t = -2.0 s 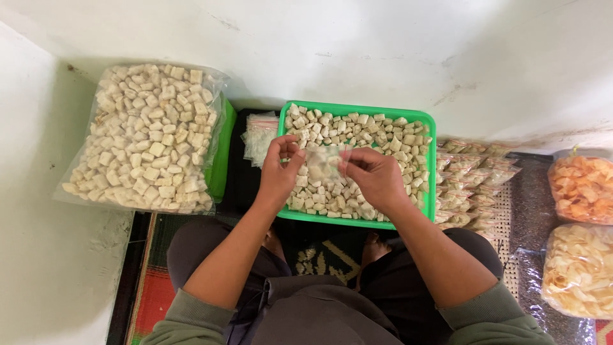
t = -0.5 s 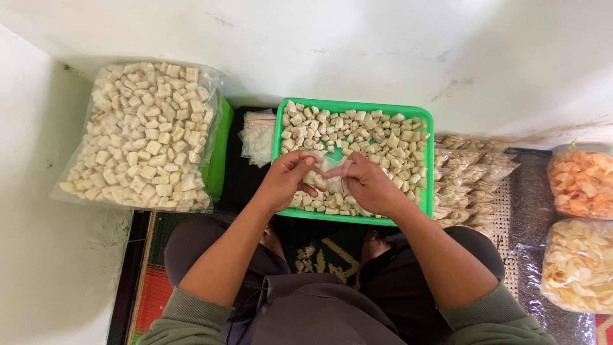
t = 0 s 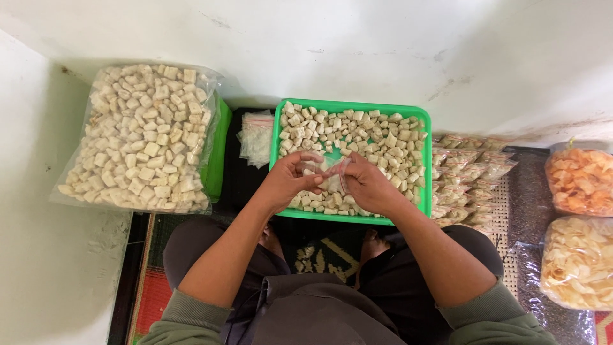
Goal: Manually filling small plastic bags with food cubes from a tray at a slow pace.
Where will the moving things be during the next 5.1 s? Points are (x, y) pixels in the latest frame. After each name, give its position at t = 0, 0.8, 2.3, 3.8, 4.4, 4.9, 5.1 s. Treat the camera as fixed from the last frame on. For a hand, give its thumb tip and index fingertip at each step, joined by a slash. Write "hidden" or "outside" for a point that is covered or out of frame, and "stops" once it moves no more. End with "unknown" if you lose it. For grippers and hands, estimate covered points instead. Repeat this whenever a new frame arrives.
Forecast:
small clear zip bag: (323, 168) (301, 146) (309, 152) (314, 164) stops
pale food cube: (309, 172) (300, 158) (307, 166) hidden hidden hidden hidden
pale food cube: hidden hidden (346, 160) (323, 164) (313, 161) (304, 160) (301, 161)
left hand: (321, 176)/(321, 160) (298, 153)/(290, 143) (304, 161)/(297, 149) (315, 171)/(309, 155) (315, 171)/(310, 156) stops
right hand: (349, 171)/(326, 177) (368, 163)/(362, 154) (343, 164)/(347, 148) (332, 171)/(333, 164) (331, 169)/(323, 164) (337, 169)/(313, 170) (338, 168)/(311, 170)

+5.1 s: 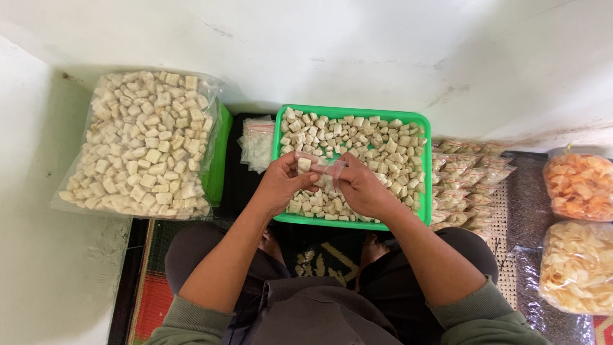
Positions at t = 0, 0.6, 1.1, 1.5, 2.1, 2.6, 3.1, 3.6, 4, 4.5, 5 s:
small clear zip bag: (319, 170) (313, 159) (307, 154) (305, 153) (309, 155) (314, 159) (317, 163) (316, 164) (314, 165) (309, 165) (309, 165)
pale food cube: (304, 165) (293, 154) (284, 152) (283, 152) (287, 153) (291, 155) (298, 160) (295, 162) (293, 164) stops
pale food cube: hidden hidden hidden hidden (340, 154) (337, 156) (333, 162) (332, 164) (329, 164) (322, 165) (318, 164)
left hand: (318, 175)/(316, 161) (305, 157)/(304, 150) (296, 154)/(295, 147) (294, 153)/(294, 147) (297, 154)/(298, 148) (303, 158)/(301, 151) (314, 171)/(309, 156) stops
right hand: (340, 172)/(314, 173) (369, 150)/(359, 142) (357, 164)/(352, 154) (354, 166)/(354, 160) (343, 162)/(347, 148) (343, 163)/(346, 150) (337, 168)/(340, 156) (336, 168)/(337, 158) (333, 168)/(336, 161) (323, 178)/(328, 163) (328, 174)/(330, 167)

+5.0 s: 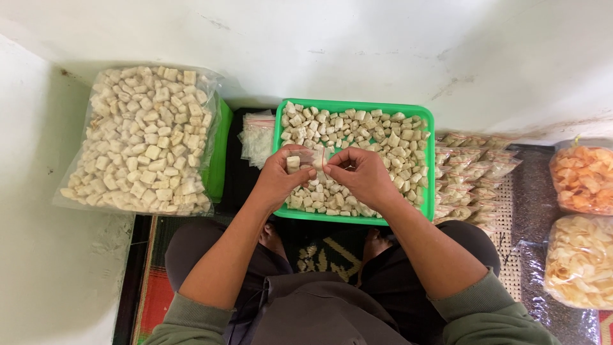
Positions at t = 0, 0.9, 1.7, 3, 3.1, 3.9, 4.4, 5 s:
small clear zip bag: (309, 162) (309, 161) (311, 161) (313, 156) (309, 153) (303, 149) (302, 152) (306, 153)
pale food cube: (293, 163) (293, 161) (295, 161) (289, 156) (286, 155) stops
pale food cube: (318, 161) (318, 159) (313, 160) (304, 154) (301, 151) (294, 150) (294, 151) (298, 154)
left hand: (317, 171)/(309, 153) (317, 170)/(309, 152) (318, 171)/(311, 152) (309, 157)/(306, 148) (306, 155)/(303, 147) (300, 152)/(298, 143) (300, 155)/(297, 145) (298, 157)/(299, 146)
right hand: (329, 171)/(331, 164) (326, 167)/(331, 157) (324, 169)/(327, 162) (342, 165)/(343, 160) (356, 155)/(355, 149) (358, 159)/(357, 151) (345, 157)/(349, 150) (348, 152)/(347, 143)

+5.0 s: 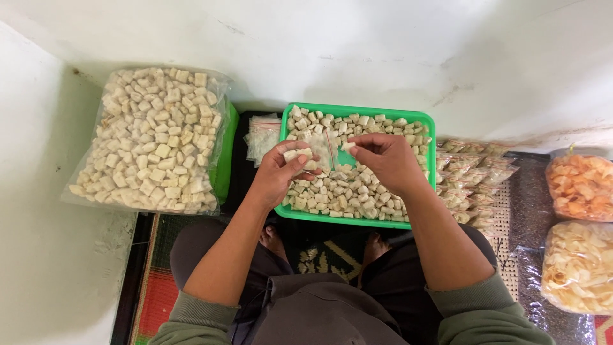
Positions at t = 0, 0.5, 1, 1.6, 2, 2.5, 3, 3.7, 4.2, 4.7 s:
small clear zip bag: (313, 152) (317, 158) (314, 165) (317, 171) (318, 172) (318, 175) (319, 180) (316, 178) (319, 181) (320, 181)
pale food cube: (289, 155) (292, 159) (296, 163) (299, 168) (301, 168) (303, 170) (303, 170) (301, 167) (305, 171) (307, 169)
pale food cube: (349, 147) (336, 155) (324, 161) (319, 165) (317, 164) (320, 167) (319, 167) (316, 166) (319, 170) (322, 171)
left hand: (305, 156)/(305, 146) (309, 161)/(308, 151) (311, 166)/(312, 158) (313, 173)/(313, 164) (314, 173)/(313, 166) (317, 174)/(316, 169) (319, 176)/(316, 171) (315, 168)/(318, 167) (322, 178)/(321, 172) (320, 176)/(320, 167)
right hand: (354, 152)/(353, 144) (341, 162)/(344, 152) (330, 167)/(331, 160) (329, 166)/(329, 167) (333, 164)/(329, 168) (328, 169)/(327, 151) (327, 172)/(324, 171) (336, 174)/(325, 174) (328, 177)/(324, 168) (326, 183)/(329, 176)

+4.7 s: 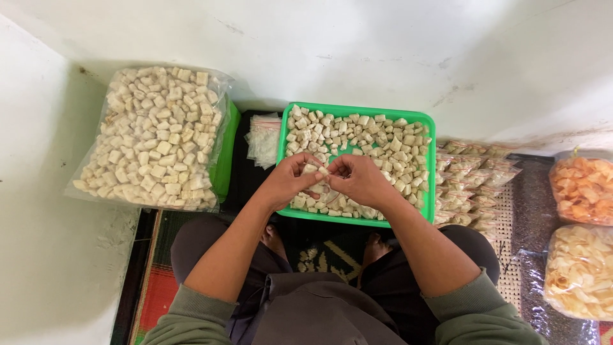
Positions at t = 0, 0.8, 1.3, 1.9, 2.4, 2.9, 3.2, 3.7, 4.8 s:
small clear zip bag: (322, 180) (320, 175) (320, 170) stops
left hand: (322, 175)/(322, 167) (318, 170)/(322, 164) (318, 171)/(318, 158) (313, 164)/(316, 153) (316, 163)/(317, 151) (318, 167)/(319, 155) (318, 171)/(319, 162) stops
right hand: (327, 182)/(331, 175) (328, 175)/(330, 167) (330, 170)/(331, 163) (329, 167)/(329, 159) (330, 170)/(330, 162) (327, 173)/(331, 162) (321, 182)/(327, 171) (320, 183)/(325, 173) (328, 178)/(332, 166)

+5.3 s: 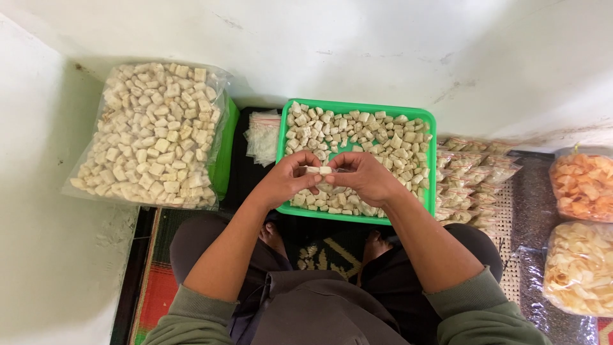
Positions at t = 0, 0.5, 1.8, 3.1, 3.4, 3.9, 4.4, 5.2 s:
small clear zip bag: (321, 174) (321, 170) (317, 150) (308, 142) (309, 142) (314, 146) (319, 157) (323, 162)
pale food cube: (312, 170) (311, 167) (298, 162) (284, 145) (287, 145) (291, 146) (298, 154) (306, 160)
pale food cube: hidden hidden (301, 143) (293, 138) (295, 136) (300, 138) (309, 148) (319, 154)
pale food cube: (326, 170) (323, 166) (311, 151) (303, 145) (303, 145) (308, 147) (314, 157) (320, 163)
pale food cube: hidden hidden hidden hidden hidden (353, 142) (341, 160) (332, 163)
left hand: (322, 178)/(319, 168) (322, 177)/(320, 164) (298, 141)/(303, 137) (295, 146)/(293, 133) (290, 142)/(294, 131) (307, 152)/(301, 132) (316, 163)/(310, 143) (324, 173)/(319, 150)
right hand: (326, 183)/(329, 170) (327, 177)/(331, 167) (374, 127)/(372, 126) (360, 149)/(356, 143) (357, 151)/(356, 143) (351, 152)/(355, 136) (342, 169)/(347, 155) (335, 164)/(339, 159)

